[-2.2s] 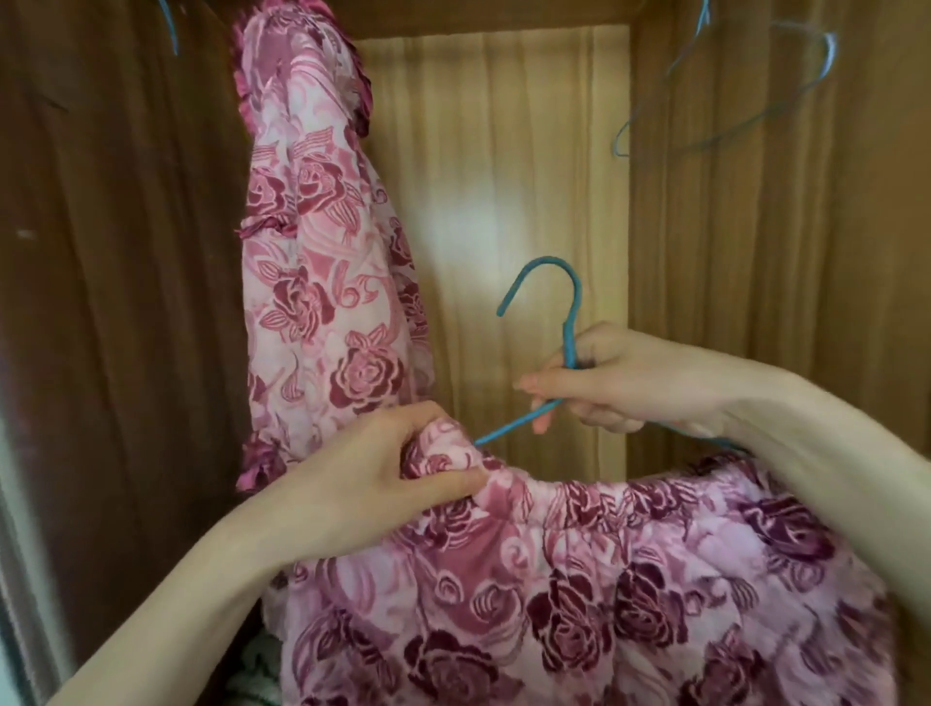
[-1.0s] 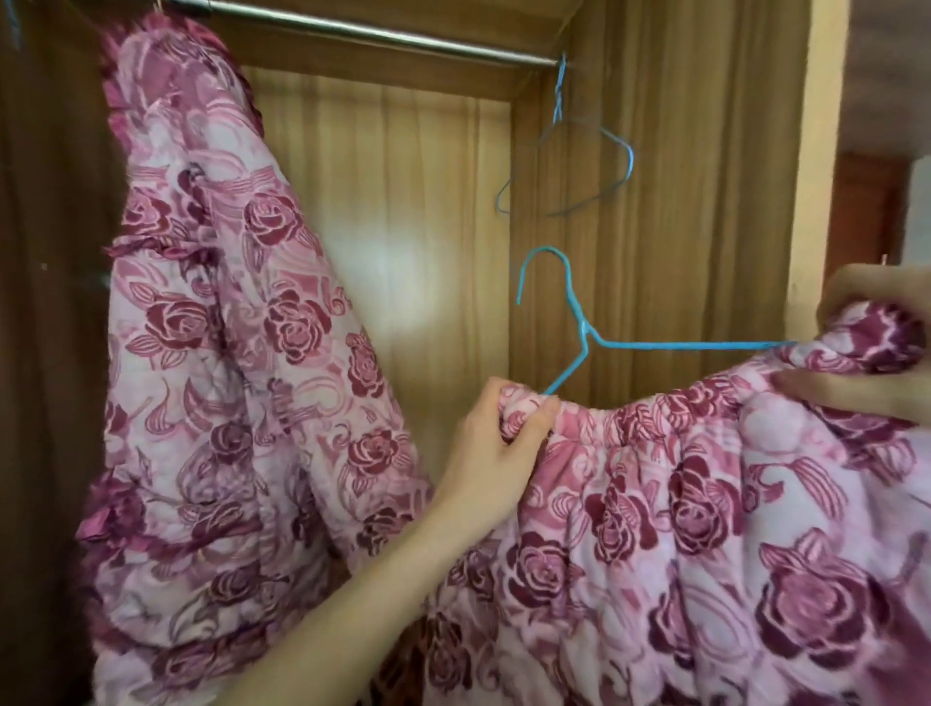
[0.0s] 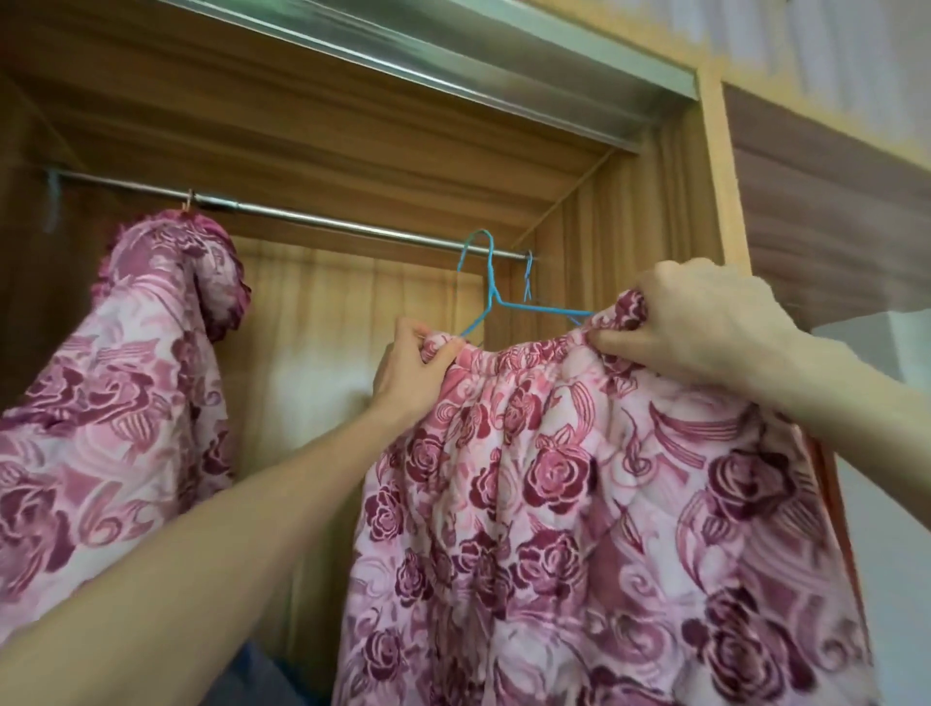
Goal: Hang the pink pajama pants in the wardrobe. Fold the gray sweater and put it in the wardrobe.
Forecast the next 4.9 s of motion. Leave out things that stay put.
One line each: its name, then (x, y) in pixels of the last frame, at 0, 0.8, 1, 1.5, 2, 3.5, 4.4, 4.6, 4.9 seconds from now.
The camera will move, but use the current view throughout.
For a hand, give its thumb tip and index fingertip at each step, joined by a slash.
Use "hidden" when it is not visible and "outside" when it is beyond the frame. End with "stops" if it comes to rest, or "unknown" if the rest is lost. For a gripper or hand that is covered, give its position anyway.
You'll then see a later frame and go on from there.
pink floral pajama pants: (589, 524) (509, 424) (495, 423) (485, 448) (483, 483) hidden hidden hidden hidden
blue wire hanger: (496, 300) (472, 249) (473, 267) (466, 291) (462, 297) hidden hidden hidden hidden
left hand: (460, 339)/(431, 337) (478, 312)/(461, 305) (487, 317)/(471, 307) (481, 349)/(466, 336) (488, 412)/(480, 385) outside unknown
right hand: (579, 334)/(650, 325) (527, 259)/(552, 261) (514, 281)/(537, 276) (487, 320)/(523, 311) (506, 382)/(529, 334) unknown

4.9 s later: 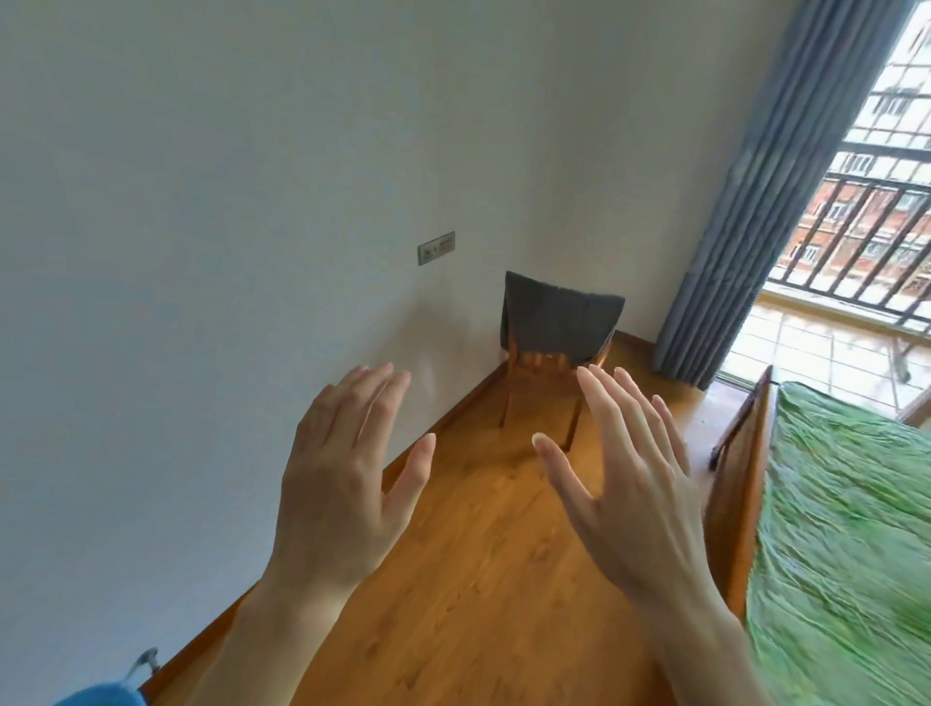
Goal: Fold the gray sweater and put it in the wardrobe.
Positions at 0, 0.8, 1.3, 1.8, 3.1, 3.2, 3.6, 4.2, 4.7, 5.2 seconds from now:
left hand: (430, 433)/(403, 380) (685, 292)/(668, 279) (719, 242)/(704, 236) (749, 195)/(744, 191) (894, 173)/(894, 169) (903, 173)/(906, 169) outside outside outside outside
right hand: (540, 435)/(583, 372) (762, 312)/(785, 299) (775, 257)/(792, 252) (784, 205)/(804, 200) (927, 179)/outside outside outside outside outside outside

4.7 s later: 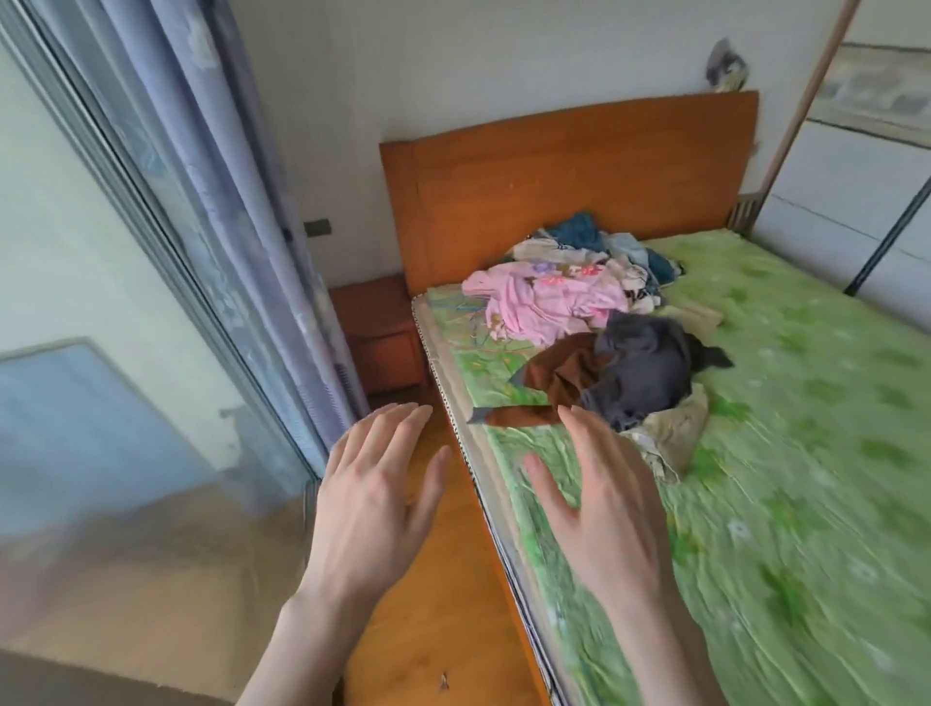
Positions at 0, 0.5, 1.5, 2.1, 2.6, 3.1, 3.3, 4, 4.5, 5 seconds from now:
gray knit sweater: (644, 367) (644, 367) (644, 367) (644, 367) (644, 367) (632, 341) (638, 316) (732, 313) (779, 376) (787, 381)
left hand: (437, 449)/(423, 414) (466, 327)/(466, 313) (556, 303)/(561, 299) (594, 363)/(599, 360) (584, 399)/(594, 393) (593, 337)/(602, 338) (613, 298)/(616, 302) (706, 187)/(699, 200) (863, 243)/(852, 240) (840, 232)/(821, 236)
right hand: (534, 455)/(565, 410) (530, 345)/(564, 329) (588, 336)/(615, 332) (596, 388)/(618, 382) (599, 404)/(623, 401) (631, 376)/(637, 370) (665, 324)/(669, 328) (781, 187)/(771, 193) (878, 231)/(887, 241) outside/(916, 316)

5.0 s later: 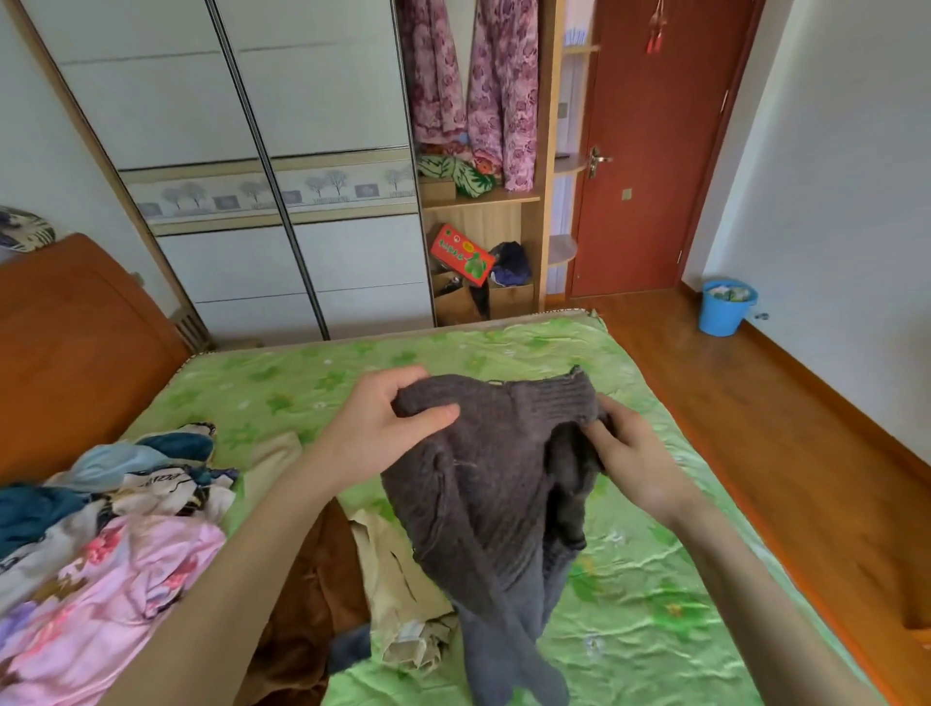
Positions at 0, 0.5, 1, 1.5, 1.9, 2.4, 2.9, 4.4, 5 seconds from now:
gray knit sweater: (498, 509) (542, 523) (498, 519) (532, 467) (599, 451) (662, 508) (589, 599) (554, 599) (543, 588)
left hand: (460, 407)/(442, 416) (483, 437)/(495, 417) (432, 407)/(421, 406) (415, 386)/(403, 388) (483, 374)/(457, 388) (524, 403)/(517, 436) (494, 491)/(489, 505) (530, 538)/(519, 508) (614, 548)/(602, 528)
right hand: (575, 412)/(561, 421) (547, 418)/(558, 409) (573, 432)/(598, 445) (638, 335)/(650, 334) (722, 332)/(711, 336) (832, 394)/(782, 415) (642, 465)/(652, 488) (556, 529)/(556, 504) (636, 562)/(634, 563)

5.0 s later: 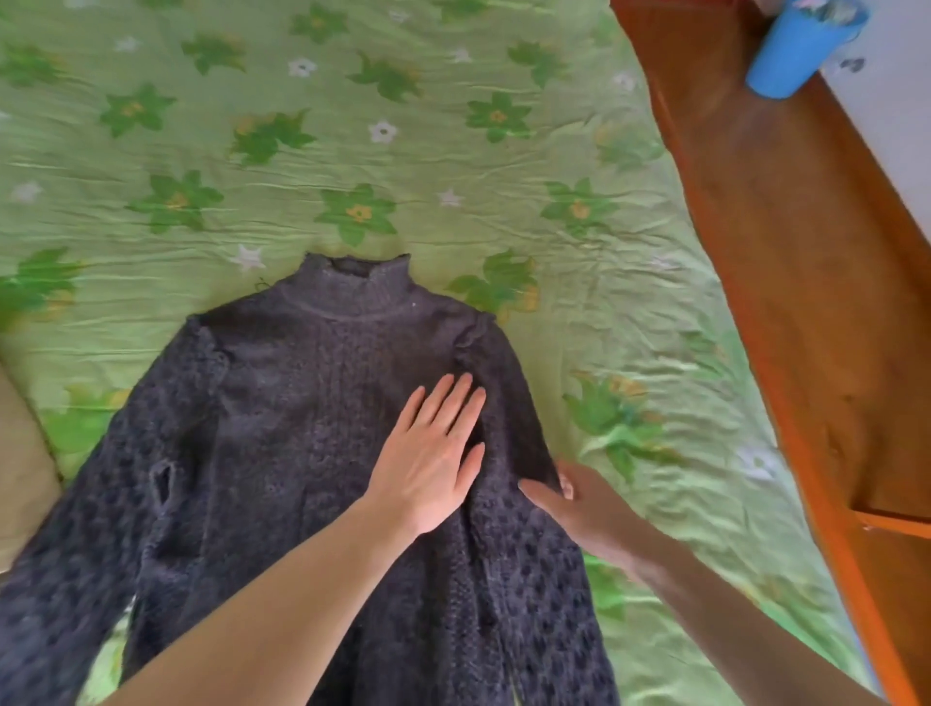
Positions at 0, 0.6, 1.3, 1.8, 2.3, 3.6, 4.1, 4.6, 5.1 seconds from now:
gray knit sweater: (327, 488) (349, 485) (376, 480) (383, 485) (355, 520) (319, 519) (314, 510) (289, 529) (230, 549)
left hand: (479, 441)/(472, 391) (563, 441)/(549, 382) (592, 437)/(552, 378) (663, 508)/(632, 450) (595, 485)/(602, 471) (153, 409)/(156, 415) (109, 402)/(132, 428) (75, 531)/(89, 522) outside
right hand: (517, 475)/(516, 467) (666, 491)/(653, 505) (850, 537)/(863, 554) (858, 538)/(860, 549) (638, 445)/(608, 429) (479, 398)/(512, 353) (387, 413)/(405, 370) (213, 386)/(230, 357) (212, 399)/(230, 380)

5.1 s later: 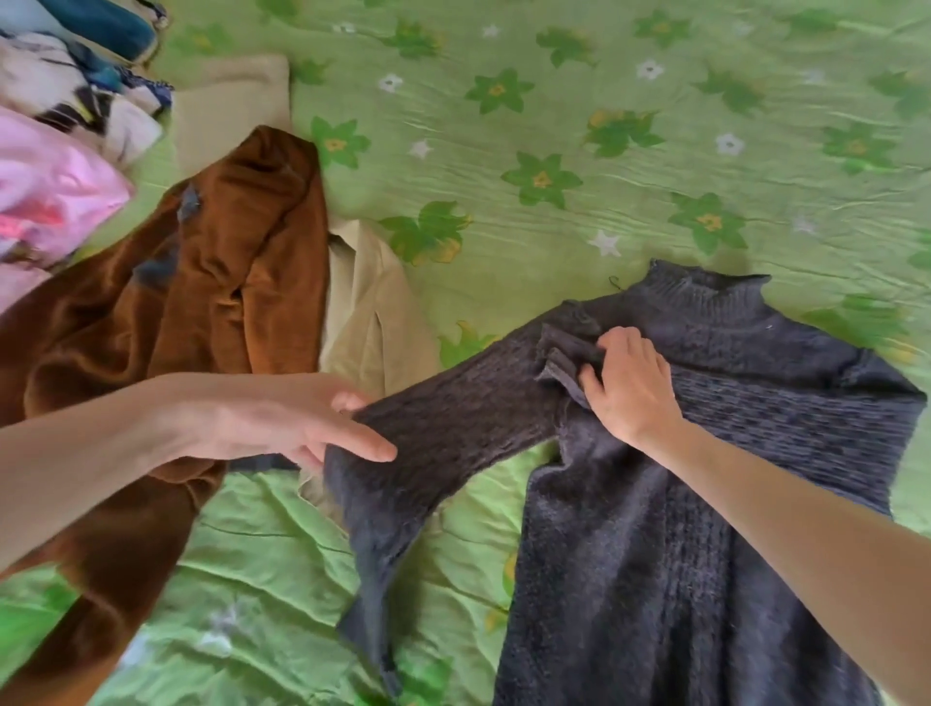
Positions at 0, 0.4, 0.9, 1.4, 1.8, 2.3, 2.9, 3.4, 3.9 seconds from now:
gray knit sweater: (691, 517) (677, 517) (658, 519) (688, 520) (729, 497) (711, 490) (699, 485) stops
left hand: (394, 455)/(402, 445) (329, 423)/(322, 448) (257, 466)/(274, 490) (391, 355)/(444, 354) (543, 371)/(516, 387) (573, 320)/(546, 321) (604, 377)/(606, 332) (630, 340)/(614, 304) (611, 311)/(630, 295)
right hand: (588, 368)/(602, 354) (557, 365)/(574, 350) (431, 453)/(437, 381) (420, 427)/(421, 374) (893, 336)/(925, 321) (883, 432)/(883, 457) (798, 445)/(805, 396) (802, 351)/(796, 335) (813, 330)/(813, 318)

